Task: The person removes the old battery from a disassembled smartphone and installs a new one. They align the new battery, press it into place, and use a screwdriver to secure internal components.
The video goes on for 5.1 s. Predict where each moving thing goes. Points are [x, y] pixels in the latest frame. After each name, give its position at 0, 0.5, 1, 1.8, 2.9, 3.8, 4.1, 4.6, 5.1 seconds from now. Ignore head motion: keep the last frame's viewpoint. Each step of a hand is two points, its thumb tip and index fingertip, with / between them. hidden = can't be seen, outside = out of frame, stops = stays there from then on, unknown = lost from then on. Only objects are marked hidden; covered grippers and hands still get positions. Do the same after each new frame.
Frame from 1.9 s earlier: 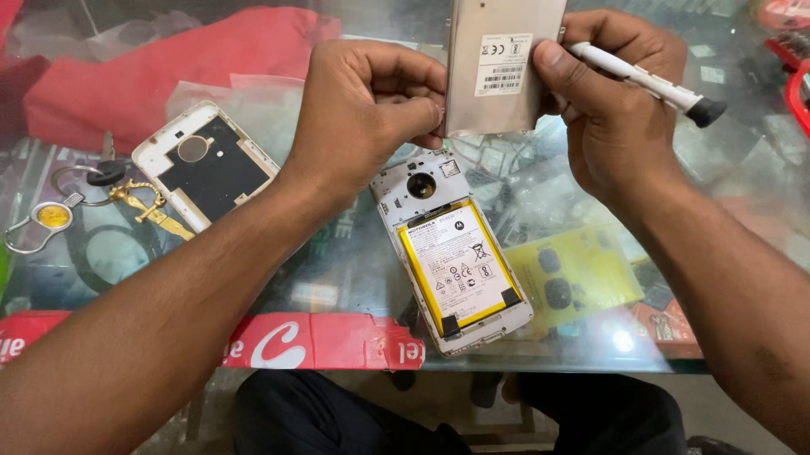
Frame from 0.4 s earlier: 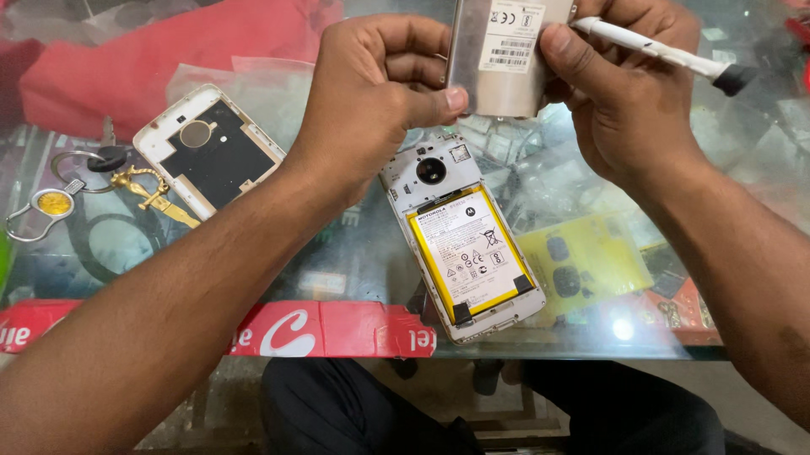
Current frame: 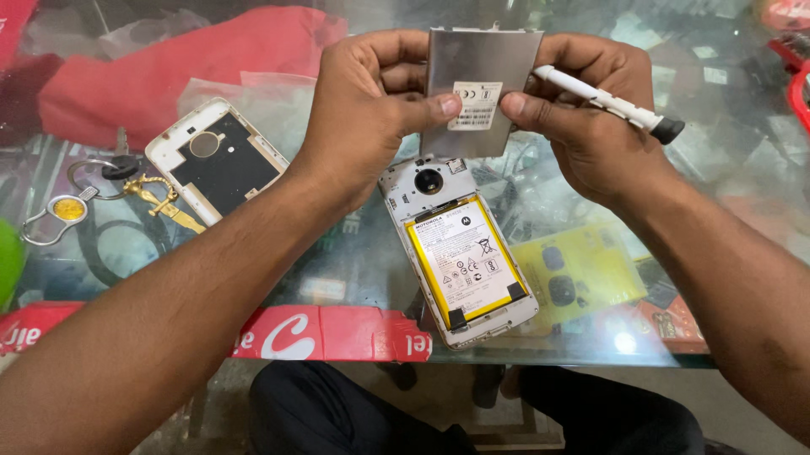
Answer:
silver metal cover plate with label: [478, 92] [509, 88] [457, 96] [477, 100] [458, 79] [466, 73] [469, 79] [463, 81] [462, 84]
white screwdriver with black cap: [605, 101] [625, 93] [588, 101] [603, 82] [571, 109] [577, 103] [585, 101] [578, 103] [577, 104]
left hand: [464, 101]/[466, 55] [496, 80]/[493, 60] [431, 89]/[428, 68] [458, 90]/[454, 65] [437, 68]/[435, 47] [451, 99]/[440, 46] [456, 106]/[446, 56] [444, 97]/[439, 68] [442, 100]/[438, 74]
right hand: [502, 97]/[509, 79] [536, 93]/[538, 60] [496, 111]/[490, 74] [528, 80]/[522, 92] [497, 131]/[494, 109] [494, 118]/[490, 92] [498, 118]/[493, 92] [492, 119]/[489, 98] [491, 126]/[488, 103]

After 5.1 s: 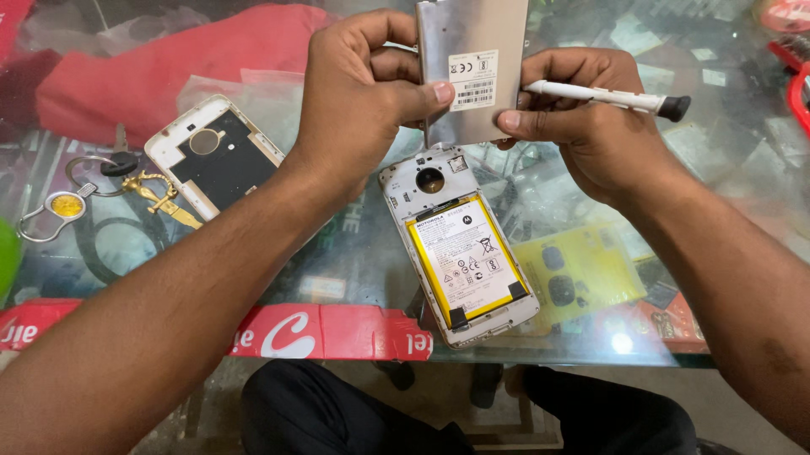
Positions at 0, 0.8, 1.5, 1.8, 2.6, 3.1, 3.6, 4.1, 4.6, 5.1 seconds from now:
silver metal cover plate with label: [472, 71] [459, 78] [463, 48] [477, 53] [491, 68] [485, 96] [483, 96] [482, 97] [478, 84] [472, 71]
white screwdriver with black cap: [605, 96] [583, 107] [610, 85] [638, 71] [631, 80] [628, 99] [627, 102] [624, 101] [622, 95] [613, 103]
left hand: [449, 88]/[444, 57] [436, 71]/[431, 27] [430, 55]/outside [444, 71]/[409, 3] [474, 111]/[454, 61] [470, 66]/[467, 47] [474, 72]/[475, 33] [473, 71]/[470, 39] [460, 46]/[449, 23] [440, 27]/[424, 9]
right hand: [503, 120]/[501, 94] [489, 123]/[484, 99] [522, 106]/[512, 66] [538, 67]/[532, 46] [528, 77]/[528, 41] [524, 98]/[523, 59] [520, 96]/[521, 61] [516, 97]/[518, 58] [514, 96]/[512, 70] [515, 147]/[497, 82]

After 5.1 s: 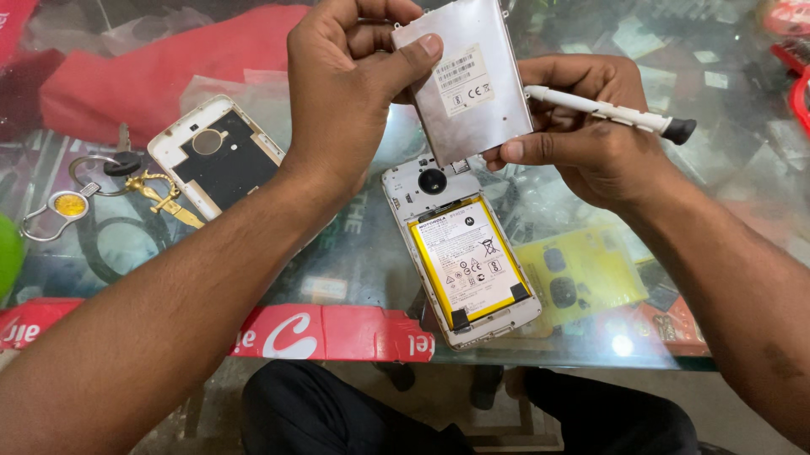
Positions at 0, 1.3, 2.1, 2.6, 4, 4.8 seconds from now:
silver metal cover plate with label: [464, 80] [493, 142] [482, 260] [465, 258] stops
white screwdriver with black cap: [605, 111] [650, 185] [584, 325] [557, 319] stops
left hand: [431, 38]/[416, 19] [460, 97]/[460, 95] [457, 173]/[442, 143] [433, 181]/[453, 158] [414, 214]/[455, 153] [415, 218]/[458, 153]
right hand: [508, 154]/[490, 90] [544, 210]/[546, 120] [517, 315]/[508, 272] [507, 307]/[485, 274] [510, 305]/[480, 264] [510, 303]/[484, 264]

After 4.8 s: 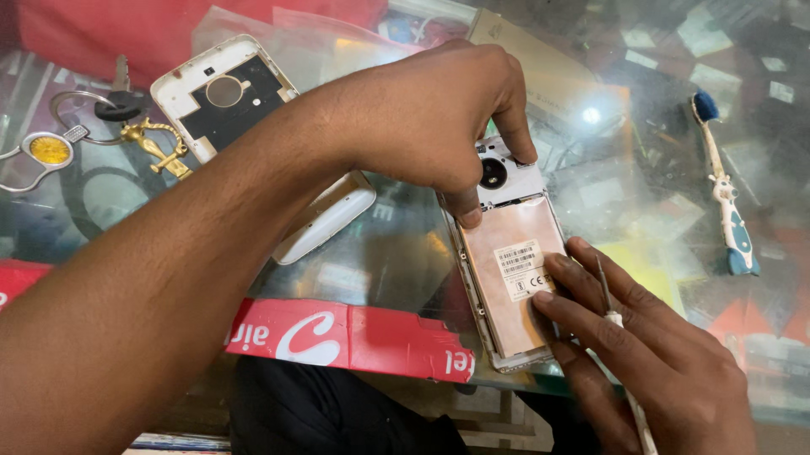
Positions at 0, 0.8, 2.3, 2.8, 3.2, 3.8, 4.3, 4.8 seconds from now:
silver metal cover plate with label: [519, 276] [520, 273] [525, 284] [536, 289] [532, 287] [531, 282] [529, 292] [535, 287]
white screwdriver with black cap: [628, 373] [650, 376] outside [703, 448] [703, 429] [685, 417] [675, 423] [678, 419]
left hand: [458, 222]/[521, 150] [461, 221]/[517, 154] [446, 289]/[560, 239] [459, 289]/[573, 236] [457, 287]/[568, 235] [459, 288]/[569, 220] [448, 289]/[568, 231] [456, 279]/[558, 212]
right hand: [563, 341]/[541, 293] [569, 330]/[559, 295] [765, 373]/[689, 324] [613, 347]/[636, 341] [614, 331]/[632, 317] [587, 338]/[609, 317] [561, 368]/[600, 332] [585, 346]/[608, 331]

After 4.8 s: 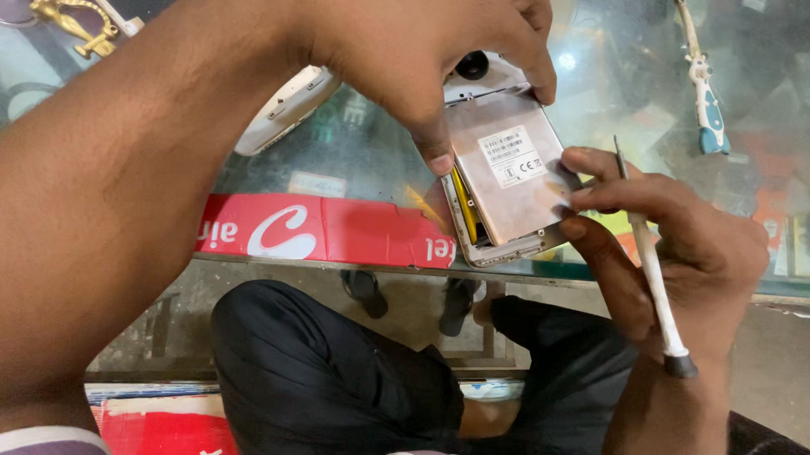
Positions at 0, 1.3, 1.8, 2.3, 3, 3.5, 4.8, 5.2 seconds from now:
silver metal cover plate with label: [511, 164] [505, 162] [506, 163] [504, 162] [503, 161] [501, 162] [620, 83] [635, 104]
white screwdriver with black cap: [651, 265] [635, 292] [633, 296] [623, 293] [619, 289] [617, 288] [745, 262] [750, 146]
opened smartphone with yellow-edged battery: [496, 144] [501, 141] [502, 143] [501, 142] [499, 142] [497, 142] [498, 164] [498, 164]
left hand: [431, 170]/[534, 87] [448, 174]/[536, 105] [446, 184]/[531, 123] [461, 182]/[537, 117] [441, 184]/[502, 147] [434, 182]/[520, 144] [543, 156]/[574, 56] [573, 126]/[590, 60]
right hand: [562, 215]/[584, 192] [560, 211]/[558, 204] [554, 230]/[554, 211] [528, 245]/[547, 213] [530, 241]/[542, 210] [529, 237]/[543, 212] [659, 203]/[701, 176] [668, 187]/[668, 176]

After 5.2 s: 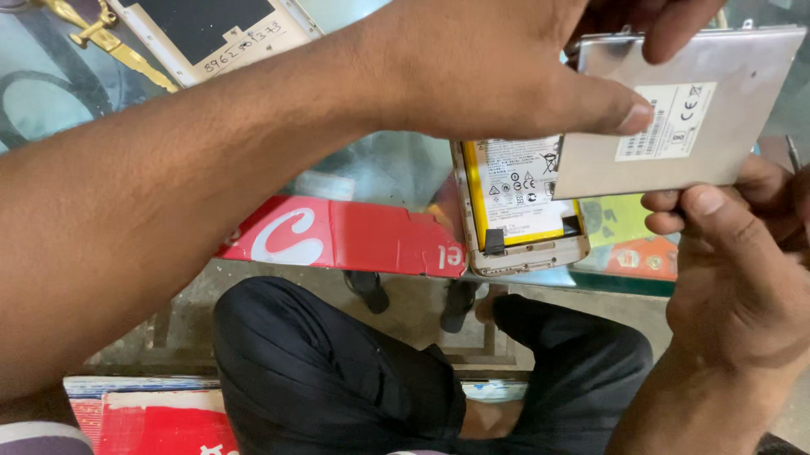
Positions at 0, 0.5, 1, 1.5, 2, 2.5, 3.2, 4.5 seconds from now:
silver metal cover plate with label: [673, 114] [585, 120] [519, 170] [521, 176] [521, 172] [522, 172] [520, 171] [527, 167]
white screwdriver with black cap: [796, 162] [768, 320] [656, 329] [658, 325] [666, 320] [684, 322] [683, 323] [771, 342]
opened smartphone with yellow-edged battery: [521, 174] [521, 174] [515, 154] [517, 157] [516, 156] [518, 155] [518, 151] [498, 148]
left hand: [608, 138]/[631, 66] [571, 116]/[606, 48] [514, 161]/[549, 69] [507, 172]/[546, 79] [505, 166]/[550, 72] [500, 167]/[545, 79] [561, 65]/[555, 60] [516, 171]/[572, 88]
right hand: [700, 202]/[701, 190] [647, 210]/[715, 213] [560, 234]/[627, 276] [561, 230]/[631, 274] [575, 222]/[638, 265] [594, 229]/[659, 279] [578, 231]/[638, 282] [671, 248]/[706, 263]

